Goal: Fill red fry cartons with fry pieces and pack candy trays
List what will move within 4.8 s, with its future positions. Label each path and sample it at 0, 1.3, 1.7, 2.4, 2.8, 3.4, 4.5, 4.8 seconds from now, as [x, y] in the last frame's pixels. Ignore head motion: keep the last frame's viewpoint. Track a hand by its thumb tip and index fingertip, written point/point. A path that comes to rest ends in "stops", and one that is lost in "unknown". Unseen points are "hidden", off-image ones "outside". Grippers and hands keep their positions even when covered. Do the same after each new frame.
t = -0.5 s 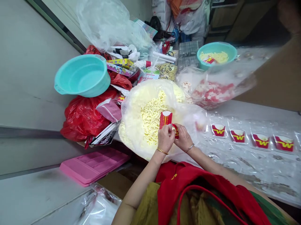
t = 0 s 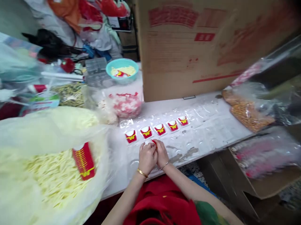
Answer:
red fry carton: [153, 144] [203, 118] hidden hidden hidden hidden hidden hidden
stack of red fry cartons: [84, 161] [84, 161] [86, 156] [75, 168] [68, 184] [41, 191] stops
red fry carton: hidden hidden hidden hidden [15, 194] [72, 185] [62, 196] [57, 202]
left hand: [155, 152]/[160, 150] [201, 122]/[200, 120] [87, 157]/[83, 153] [51, 186]/[58, 188] [6, 195]/[13, 201] [53, 219]/[59, 205] [18, 218]/[27, 214] [44, 206]/[45, 205]

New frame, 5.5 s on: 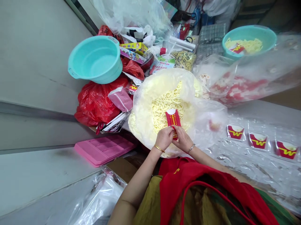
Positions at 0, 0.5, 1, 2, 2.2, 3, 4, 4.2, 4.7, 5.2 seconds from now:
red fry carton: [174, 133] [179, 130] [170, 131] [175, 131] [176, 130] [177, 129] [177, 134] [182, 134] [232, 144] outside
left hand: [173, 131]/[176, 132] [162, 132]/[164, 131] [167, 126]/[165, 127] [175, 131]/[175, 129] [178, 134]/[180, 133] [160, 121]/[158, 121] [178, 133]/[175, 125] [184, 135]/[184, 131] [237, 155]/[237, 147] outside
right hand: [172, 138]/[172, 126] [177, 136]/[182, 123] [169, 137]/[171, 124] [174, 135]/[175, 123] [177, 135]/[177, 124] [176, 135]/[179, 122] [175, 138]/[177, 125] [181, 138]/[181, 127] [227, 148]/[238, 137] outside

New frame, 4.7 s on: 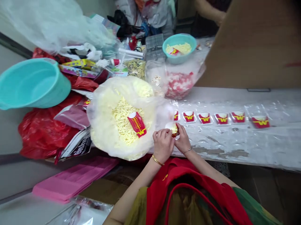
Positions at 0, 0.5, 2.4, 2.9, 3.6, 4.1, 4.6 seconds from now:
stack of red fry cartons: [137, 124] [137, 124] [141, 124] [132, 129] [124, 125] stops
red fry carton: [173, 130] [263, 126] hidden hidden hidden hidden hidden
red fry carton: hidden hidden hidden hidden [130, 121] [142, 119] [127, 120]
left hand: [175, 138]/[175, 132] [264, 125]/[260, 127] [141, 119]/[137, 114] [126, 122]/[126, 123] [122, 117]/[124, 117] [124, 109]/[124, 109] [115, 119]/[116, 120]
right hand: [174, 135]/[176, 123] [252, 128]/[267, 120] unknown

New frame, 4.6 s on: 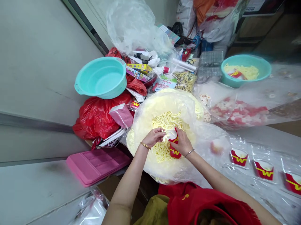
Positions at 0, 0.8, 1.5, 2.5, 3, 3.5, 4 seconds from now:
red fry carton: [172, 136] [176, 140] [181, 143] [176, 140] [184, 139] [179, 139] [176, 145]
left hand: [166, 133]/[164, 133] [170, 136]/[170, 136] [178, 139]/[180, 142] [175, 138]/[176, 140] [176, 123]/[176, 121] [169, 131]/[165, 133] [174, 143]/[175, 145]
right hand: [172, 141]/[175, 128] [174, 145]/[179, 132] [180, 147]/[182, 135] [173, 145]/[176, 132] [182, 144]/[187, 131] [176, 144]/[181, 131] [175, 150]/[176, 137]

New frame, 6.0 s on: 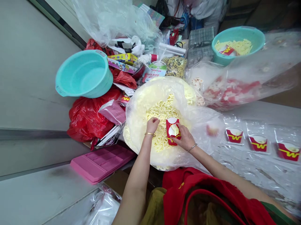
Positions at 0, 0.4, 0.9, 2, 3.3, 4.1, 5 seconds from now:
stack of red fry cartons: [172, 127] [172, 127] [172, 127] hidden [191, 134] [182, 131] [179, 117]
red fry carton: [174, 132] [173, 132] [181, 138] outside hidden hidden hidden
red fry carton: hidden hidden hidden hidden hidden [163, 131] [177, 141]
left hand: [159, 121]/[159, 122] [175, 139]/[176, 137] [185, 147]/[188, 145] outside [186, 131]/[183, 126] [160, 127]/[160, 132] [163, 141]/[164, 140]
right hand: [172, 137]/[175, 124] [173, 137]/[173, 125] [182, 143]/[180, 133] unknown

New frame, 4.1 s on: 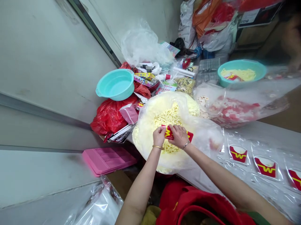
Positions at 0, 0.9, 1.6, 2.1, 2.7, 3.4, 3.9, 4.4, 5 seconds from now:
stack of red fry cartons: [182, 134] [182, 124] stops
red fry carton: [166, 132] [178, 147] [174, 144] [176, 146] [177, 144] [178, 145] [179, 145] [175, 141] [182, 145]
left hand: [164, 128]/[164, 132] [166, 144]/[167, 143] [169, 142]/[170, 141] [170, 142]/[172, 143] [165, 135]/[162, 138] [176, 146]/[178, 148] [161, 139]/[162, 139] [171, 136]/[169, 138] [178, 142]/[180, 143]
right hand: [170, 137]/[169, 125] [178, 151]/[180, 138] [174, 150]/[174, 137] [177, 152]/[176, 140] [178, 150]/[179, 137] [178, 151]/[175, 139] [180, 151]/[181, 139] [175, 147]/[177, 135] [181, 150]/[181, 139]

